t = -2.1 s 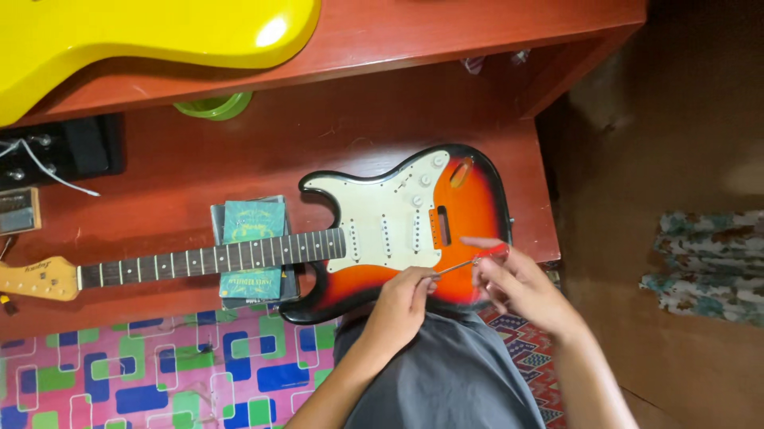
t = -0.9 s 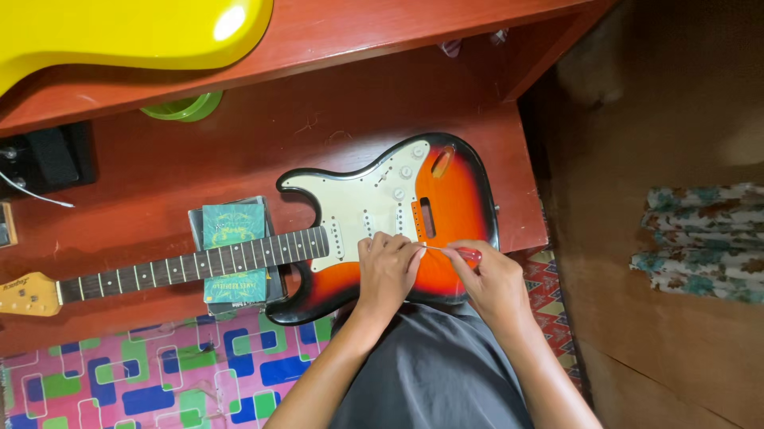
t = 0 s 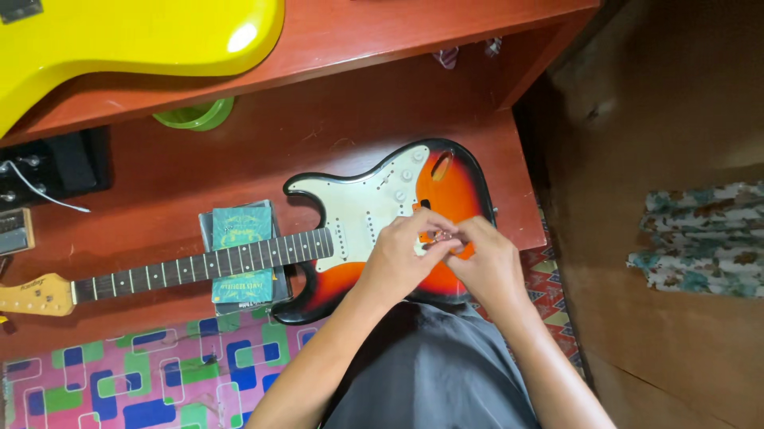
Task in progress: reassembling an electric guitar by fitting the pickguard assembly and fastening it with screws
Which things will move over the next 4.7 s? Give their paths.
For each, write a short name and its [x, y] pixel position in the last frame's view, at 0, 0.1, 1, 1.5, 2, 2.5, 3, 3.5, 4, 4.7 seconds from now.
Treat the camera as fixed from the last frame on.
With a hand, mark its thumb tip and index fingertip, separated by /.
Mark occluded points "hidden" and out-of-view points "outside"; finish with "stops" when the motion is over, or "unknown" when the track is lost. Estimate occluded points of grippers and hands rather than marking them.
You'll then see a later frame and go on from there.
red-handled screwdriver: [439, 237] [434, 230] [441, 234] [446, 243] [445, 244] [446, 243] [433, 243] [375, 258] [363, 270] [355, 279]
left hand: [456, 243]/[453, 226] [450, 238]/[446, 223] [452, 247]/[454, 220] [461, 251]/[457, 230] [460, 251]/[460, 232] [449, 252]/[454, 241] [264, 217]/[271, 211] [224, 232]/[228, 228] stops
right hand: [454, 251]/[458, 238] [453, 256]/[456, 214] [460, 243]/[465, 238] [461, 247]/[466, 237] [456, 249]/[472, 238] [450, 249]/[471, 242] [431, 239]/[441, 238] [374, 257]/[391, 253] [363, 270]/[381, 267] [358, 276]/[370, 275]

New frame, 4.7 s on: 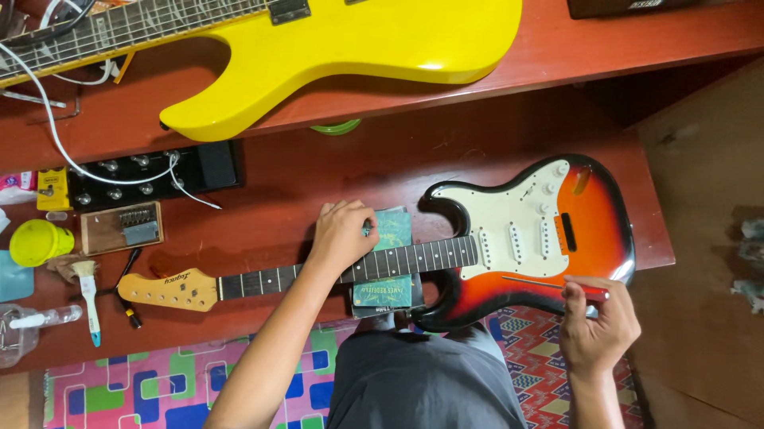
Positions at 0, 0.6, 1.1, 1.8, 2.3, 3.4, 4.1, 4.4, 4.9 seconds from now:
red-handled screwdriver: [559, 287] [561, 290] [564, 271] [575, 268] [570, 267] [540, 271] [507, 270] [510, 279] [501, 267]
left hand: [373, 232]/[373, 230] [469, 287]/[473, 281] [462, 284]/[466, 282] [468, 285]/[472, 280] [469, 286]/[473, 281] [464, 282]/[472, 275] [465, 281]/[468, 278] [465, 280]/[470, 275] [512, 274]/[516, 254]
right hand: [573, 284]/[569, 284] [575, 287]/[569, 287] [570, 266]/[565, 265] [578, 263]/[571, 261] [575, 263]/[569, 261] [544, 270]/[541, 265] [511, 270]/[511, 267] [501, 280]/[524, 280] [520, 282]/[520, 245]

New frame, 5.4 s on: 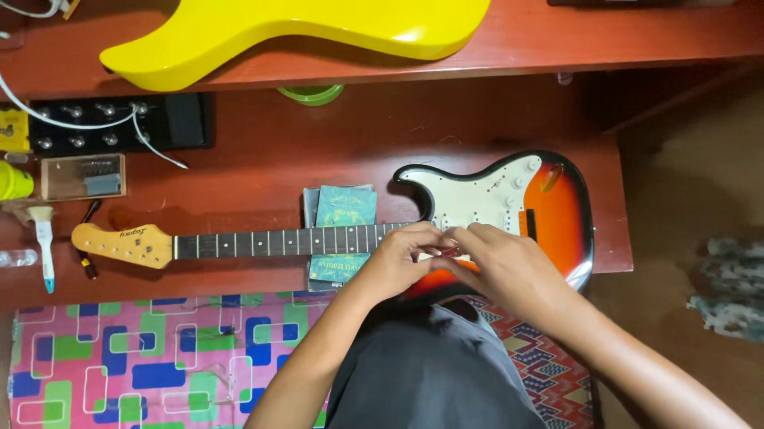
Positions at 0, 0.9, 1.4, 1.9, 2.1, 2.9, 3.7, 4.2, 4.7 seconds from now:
red-handled screwdriver: [442, 251] [436, 255] [432, 255] [441, 247] [317, 221] [296, 202] [393, 246] [393, 238] [389, 247]
left hand: [448, 260]/[452, 249] [440, 264]/[454, 253] [444, 261]/[455, 255] [436, 255]/[444, 250] [327, 226]/[333, 209] [299, 211]/[311, 197] [377, 257]/[393, 232] [374, 254]/[397, 229] [372, 255]/[395, 235]
right hand: [449, 259]/[461, 255] [452, 272]/[461, 256] [450, 265]/[457, 255] [445, 240]/[473, 250] [379, 219]/[380, 214] [398, 181]/[399, 176] [405, 175]/[407, 173] [406, 178]/[406, 172] [406, 185]/[406, 179]

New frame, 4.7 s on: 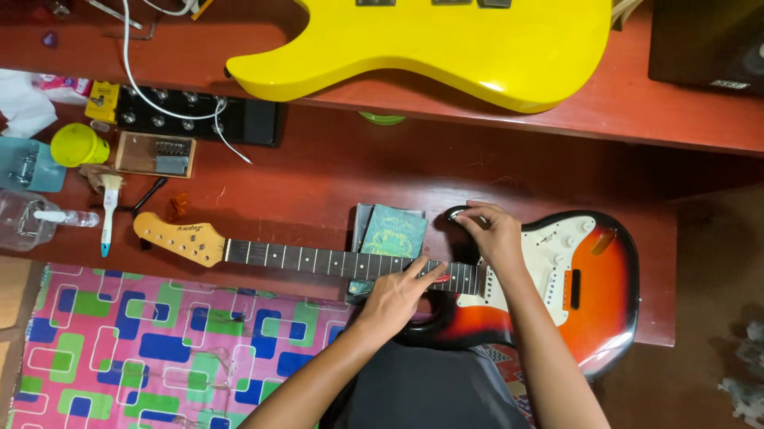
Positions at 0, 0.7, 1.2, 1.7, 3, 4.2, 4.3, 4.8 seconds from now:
red-handled screwdriver: [434, 280] [480, 269] [504, 228] [502, 228] [485, 206] [485, 214] stops
left hand: [416, 284]/[443, 269] [472, 271]/[474, 259] [455, 228]/[458, 221] [456, 222]/[459, 219] [502, 208]/[508, 195] [492, 220]/[493, 212] [498, 227]/[503, 216] [490, 229]/[501, 214]
right hand: [459, 220]/[460, 214] [507, 259]/[487, 242] [516, 227]/[508, 226] [514, 225]/[506, 225] [491, 218]/[493, 221] [497, 220]/[512, 211] [499, 229]/[510, 217] [495, 223]/[503, 216]

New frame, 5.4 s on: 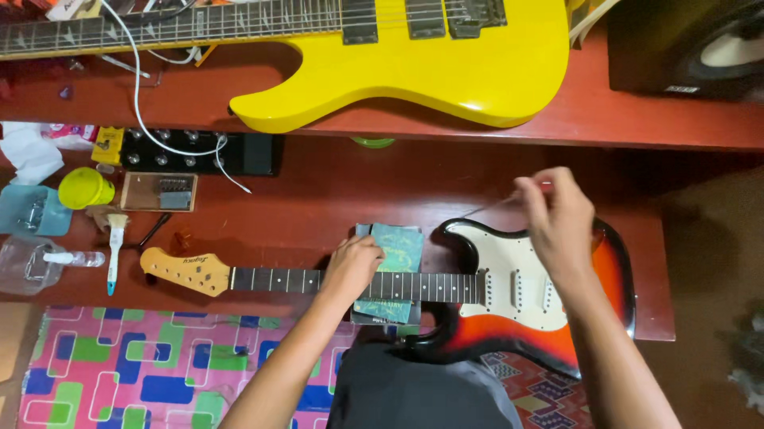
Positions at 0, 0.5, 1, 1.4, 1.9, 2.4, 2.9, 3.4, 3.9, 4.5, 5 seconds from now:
red-handled screwdriver: [516, 197] [587, 303] [656, 281] [625, 239] [614, 238] [618, 247] [676, 240] [658, 233] [658, 235] [650, 232] [649, 212]
left hand: [382, 261]/[383, 260] [539, 291]/[543, 286] [611, 277]/[604, 258] [573, 280]/[572, 276] [572, 261]/[575, 258] [576, 223]/[576, 224] [579, 225]/[578, 223] [574, 224]/[574, 219] [574, 224]/[571, 220] [596, 208]/[601, 206] [682, 220]/[690, 202]
right hand: [524, 182]/[533, 188] [565, 296]/[560, 288] [623, 280]/[623, 273] [593, 228]/[594, 226] [586, 234]/[585, 230] [597, 241]/[586, 226] [693, 217]/[664, 231] [682, 216]/[653, 231] [682, 216]/[652, 232] [657, 213]/[642, 229] [640, 232]/[633, 224]

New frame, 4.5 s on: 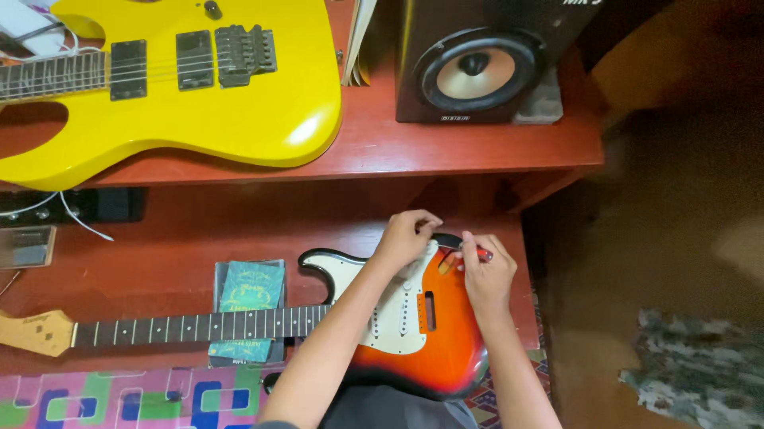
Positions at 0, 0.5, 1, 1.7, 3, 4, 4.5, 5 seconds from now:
red-handled screwdriver: [466, 251] [465, 231] [470, 224] [468, 223] [459, 239] [228, 343] outside outside
left hand: [435, 229]/[442, 226] [477, 240]/[483, 222] [470, 228]/[477, 213] [466, 234]/[469, 226] [462, 239]/[473, 237] [213, 354]/[231, 341] outside/[16, 407] outside
right hand: [468, 233]/[461, 248] [473, 249]/[466, 242] [480, 236]/[468, 223] [462, 221]/[477, 223] [461, 225]/[479, 228] [239, 322]/[244, 338] outside/[2, 393] outside

